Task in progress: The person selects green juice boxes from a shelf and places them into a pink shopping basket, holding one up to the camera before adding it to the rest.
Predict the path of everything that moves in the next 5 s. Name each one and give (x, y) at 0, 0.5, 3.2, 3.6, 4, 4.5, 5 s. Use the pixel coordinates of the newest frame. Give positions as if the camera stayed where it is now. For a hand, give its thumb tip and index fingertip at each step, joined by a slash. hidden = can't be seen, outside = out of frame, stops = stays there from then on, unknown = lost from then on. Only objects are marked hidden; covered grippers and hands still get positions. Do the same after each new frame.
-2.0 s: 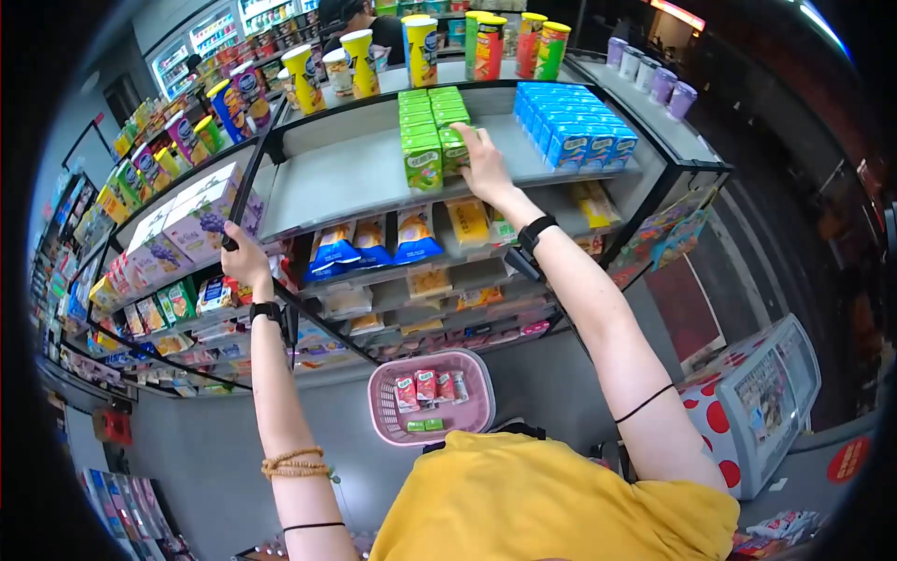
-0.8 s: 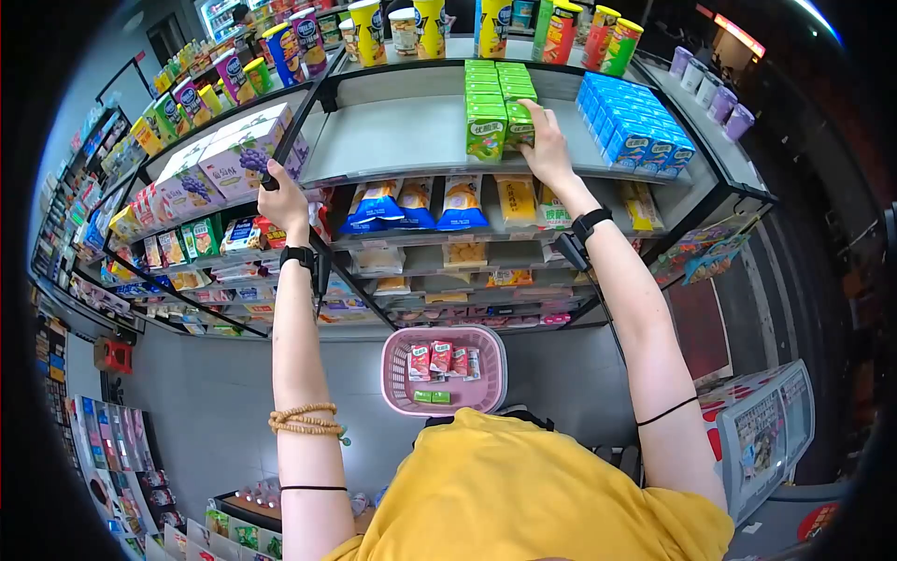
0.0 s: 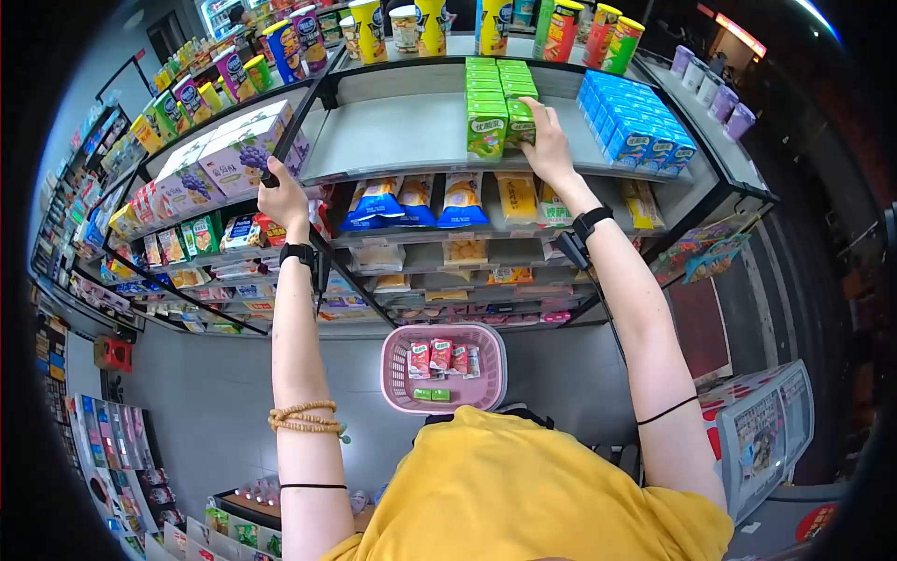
green juice box: (521, 125) (520, 124) hidden hidden hidden (465, 393) (465, 393)

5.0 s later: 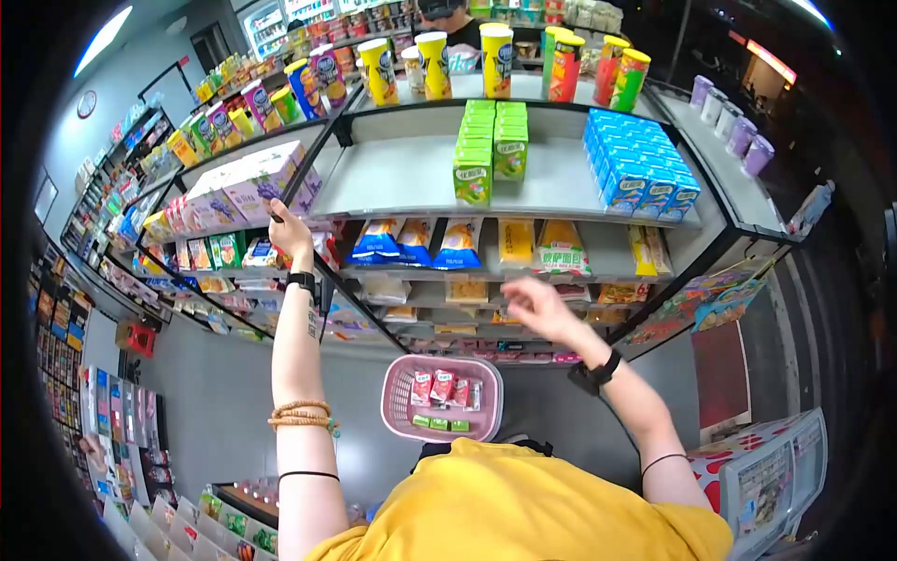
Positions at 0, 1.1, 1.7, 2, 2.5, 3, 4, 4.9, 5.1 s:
right hand: (512, 309)/(506, 291) (508, 172)/(514, 139) (515, 171)/(512, 137) (515, 172)/(511, 137) (514, 176)/(513, 136) stops

